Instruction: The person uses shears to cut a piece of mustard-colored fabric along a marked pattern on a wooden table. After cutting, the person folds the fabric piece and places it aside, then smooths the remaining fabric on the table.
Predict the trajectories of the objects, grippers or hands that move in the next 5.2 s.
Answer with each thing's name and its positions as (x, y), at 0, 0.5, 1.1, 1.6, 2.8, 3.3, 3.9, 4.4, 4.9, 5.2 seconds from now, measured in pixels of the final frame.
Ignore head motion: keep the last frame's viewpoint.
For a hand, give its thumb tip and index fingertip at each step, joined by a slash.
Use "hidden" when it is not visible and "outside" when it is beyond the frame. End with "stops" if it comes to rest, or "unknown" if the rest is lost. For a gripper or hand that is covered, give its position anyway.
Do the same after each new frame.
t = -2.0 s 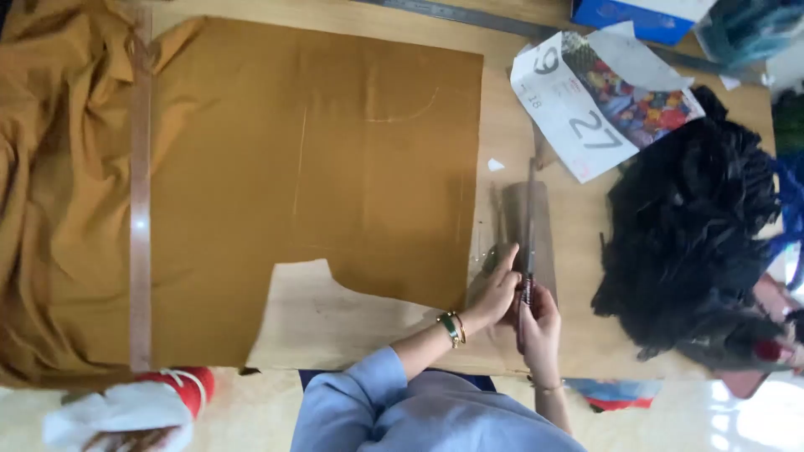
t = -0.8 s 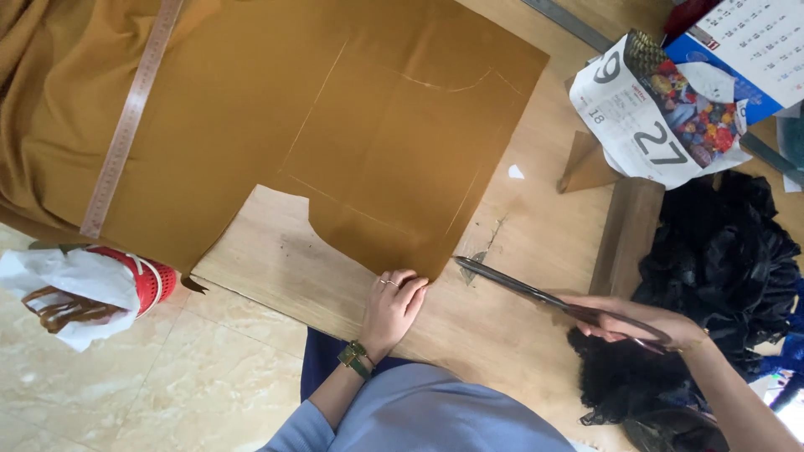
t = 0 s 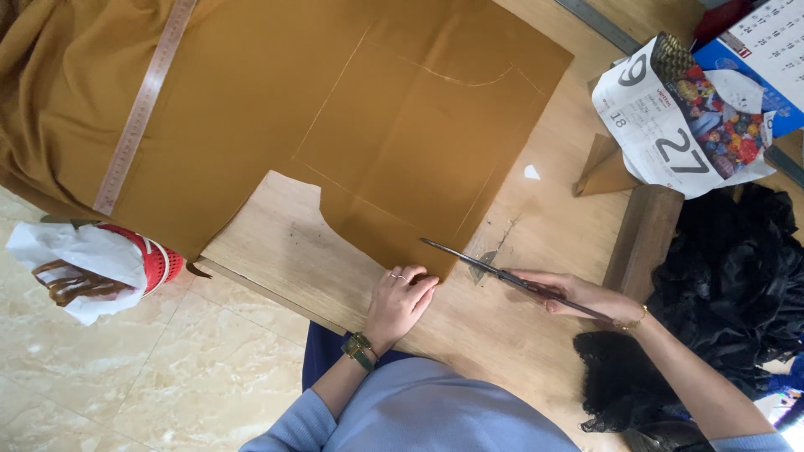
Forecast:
large tailor's shears: (513, 279) (507, 277) (478, 269) (462, 262) (398, 236) (390, 233) (366, 215) (366, 213) (347, 215) (332, 224)
large mustard fabric: (274, 107) (274, 107) (271, 109) (266, 111) (261, 105) (254, 105) (254, 104) (251, 104) (226, 92) (214, 91)
left hand: (432, 287)/(438, 284) (431, 287)/(436, 284) (433, 288)/(436, 286) (432, 289)/(435, 286) (426, 291)/(429, 290) (426, 291)/(428, 290) (426, 292)/(428, 291) (428, 291)/(430, 290) (381, 286)/(383, 274) (286, 248)/(289, 238)
right hand: (546, 309)/(510, 271) (534, 312)/(502, 271) (495, 296)/(474, 262) (478, 283)/(463, 255) (405, 254)/(396, 235) (383, 248)/(382, 229) (357, 225)/(359, 210) (353, 223)/(362, 207) (320, 230)/(336, 209) (321, 243)/(341, 226)

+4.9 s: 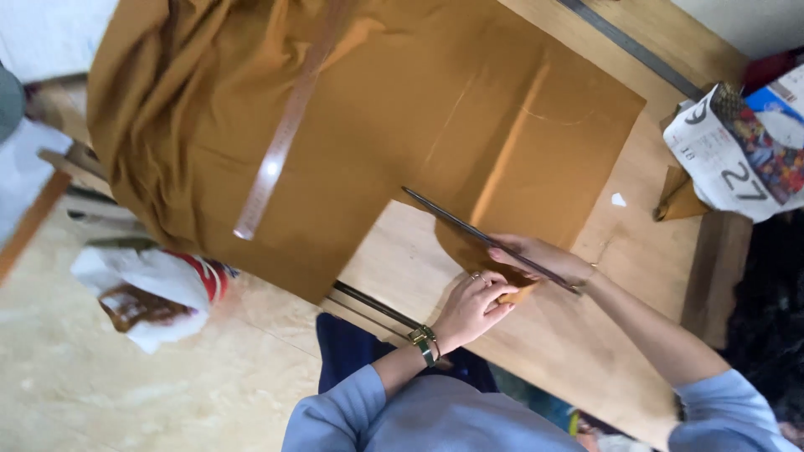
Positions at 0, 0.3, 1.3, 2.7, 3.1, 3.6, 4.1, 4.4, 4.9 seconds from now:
large tailor's shears: (490, 240) (479, 248) (381, 275) (382, 224) (387, 212) (398, 189) (412, 154) (413, 149) (420, 135)
large mustard fabric: (377, 132) (361, 130) (352, 96) (347, 88) (349, 86) (348, 82) (353, 80) stops
left hand: (512, 305)/(515, 294) (421, 271)/(424, 261) (361, 209)/(364, 208) (356, 204)/(357, 202) (355, 204)/(357, 202) (353, 198)/(359, 201) stops
right hand: (475, 254)/(469, 235) (480, 266)/(479, 250) (389, 290)/(367, 272) (375, 231)/(367, 228) (381, 218)/(370, 219) (391, 190)/(379, 199) (404, 154)/(394, 175) (407, 146)/(399, 172) (417, 128)/(410, 156)

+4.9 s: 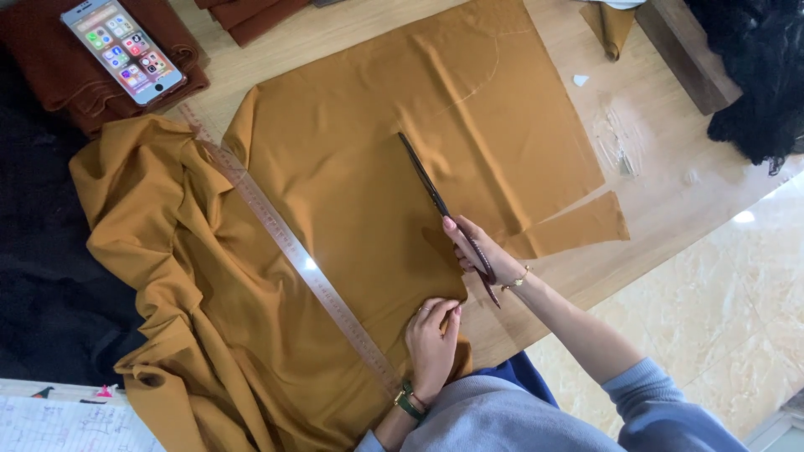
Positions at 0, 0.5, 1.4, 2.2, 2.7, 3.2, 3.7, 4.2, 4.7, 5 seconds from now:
large tailor's shears: (448, 218) (450, 221) (454, 222) (580, 226) (575, 226) (566, 216) (571, 215) (555, 220) (551, 224) (587, 208)
large mustard fabric: (342, 232) (342, 229) (344, 227) (351, 216) (351, 216) (350, 219) (347, 217) (345, 218) (326, 200) (326, 200)
left hand: (456, 309)/(459, 304) (456, 309)/(459, 305) (441, 308)/(445, 304) (484, 279)/(464, 266) (500, 257)/(465, 261) (462, 262)/(453, 263) (467, 260)/(464, 262) (468, 261)/(465, 261) (485, 262)/(484, 260) (608, 231)/(606, 224)
right hand: (443, 218)/(459, 239) (447, 220)/(465, 243) (458, 229)/(459, 249) (586, 249)/(584, 239) (597, 242)/(583, 235) (588, 228)/(576, 225) (591, 222)/(575, 227) (569, 228)/(567, 229) (570, 239)/(561, 231) (602, 239)/(591, 221)

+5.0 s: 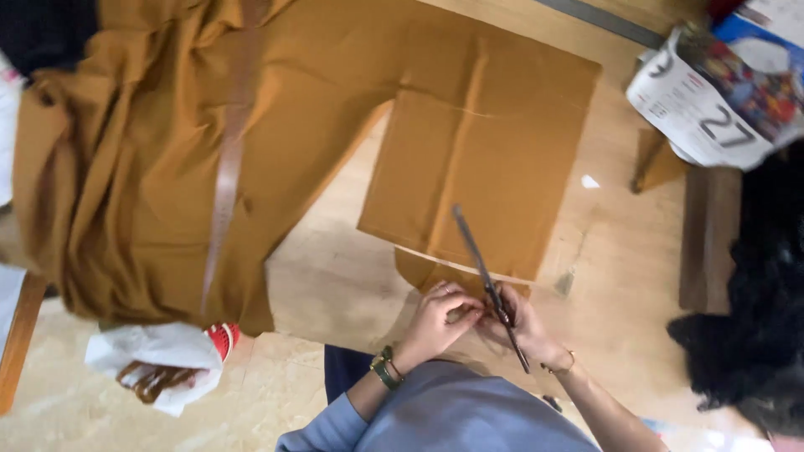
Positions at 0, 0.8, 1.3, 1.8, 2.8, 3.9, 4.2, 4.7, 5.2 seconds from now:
large tailor's shears: (491, 289) (595, 338) (527, 377) (515, 345) (512, 333) (532, 287) (539, 264) (538, 253) (542, 241)
curved mustard fabric offcut: (446, 279) (444, 297) (391, 298) stops
left hand: (478, 311)/(480, 304) (460, 325)/(466, 318) (472, 279)/(481, 267) (504, 312)/(516, 282) (508, 320)/(524, 273) (505, 301)/(525, 272) (501, 297)/(527, 273) (502, 294)/(525, 272) (504, 290)/(525, 273)
right hand: (480, 323)/(485, 303) (613, 347)/(574, 320) (553, 392)/(507, 359) (523, 352)/(499, 335) (502, 330)/(511, 320) (526, 279)/(523, 278) (533, 254)/(532, 255) (537, 246)/(528, 253) (536, 234)/(529, 242)

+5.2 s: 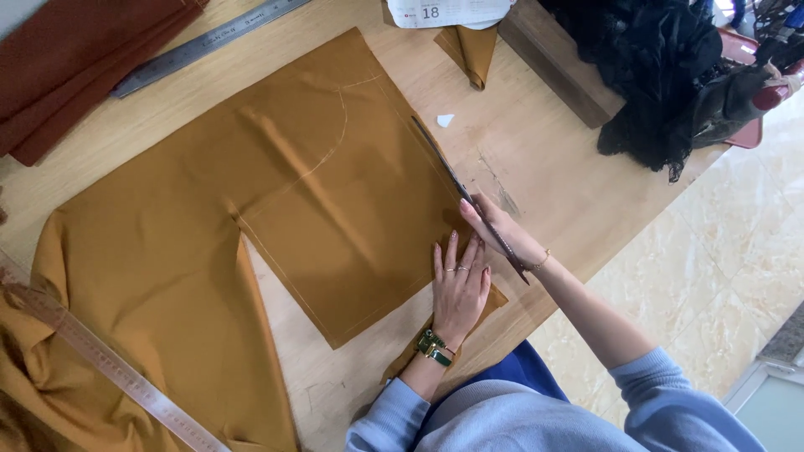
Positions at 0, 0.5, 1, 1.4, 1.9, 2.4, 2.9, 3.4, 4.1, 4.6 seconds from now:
large tailor's shears: (469, 198) (457, 183) (451, 174) (450, 169) (438, 155) (430, 142) (450, 155) (534, 156) (514, 57) (502, 44)
thin mustard fabric strip: hidden hidden hidden hidden hidden hidden (468, 178) (468, 178) (468, 178) (478, 124)
white tailor's chalk: (445, 121) (445, 121) (445, 121) (445, 121) (445, 121) (445, 121) (445, 121) (445, 121) (445, 121) (497, 126)
left hand: (484, 268)/(485, 243) (483, 269)/(486, 244) (483, 269)/(487, 243) (484, 268)/(488, 242) (485, 268)/(489, 244) (486, 269)/(490, 244) (486, 269)/(485, 243) (510, 297)/(495, 262) (482, 193)/(454, 182) (536, 150)/(518, 133)
right hand: (460, 203)/(461, 205) (449, 185)/(450, 191) (438, 172)/(443, 181) (438, 171)/(444, 179) (427, 151)/(436, 167) (420, 137)/(429, 154) (453, 147)/(447, 173) (536, 143)/(518, 172) (516, 35)/(502, 86) (512, 38)/(533, 48)

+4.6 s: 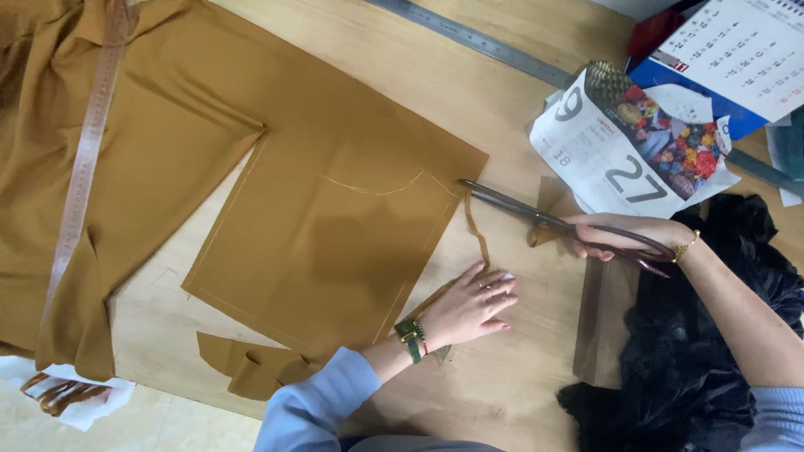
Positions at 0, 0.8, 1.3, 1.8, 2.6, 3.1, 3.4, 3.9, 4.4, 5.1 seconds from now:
large tailor's shears: (565, 227) (561, 226) (544, 226) (523, 221) (524, 220) (525, 223) (526, 224) (519, 225) stops
left hand: (508, 326)/(514, 299) (472, 255)/(456, 213) (473, 251)/(458, 209) (472, 253)/(458, 210) (471, 253)/(459, 212) (472, 252)/(459, 211) (468, 206)/(455, 198) (453, 200)/(449, 200) (459, 197)/(458, 195) (459, 197)/(458, 194)
right hand: (573, 232)/(585, 258) (567, 232)/(574, 249) (552, 226)/(519, 236) (529, 223)/(508, 232) (523, 227)/(510, 231) (522, 228)/(511, 229) (531, 225)/(513, 237) (522, 231)/(510, 239) (505, 232)/(501, 235) (514, 231)/(518, 245)

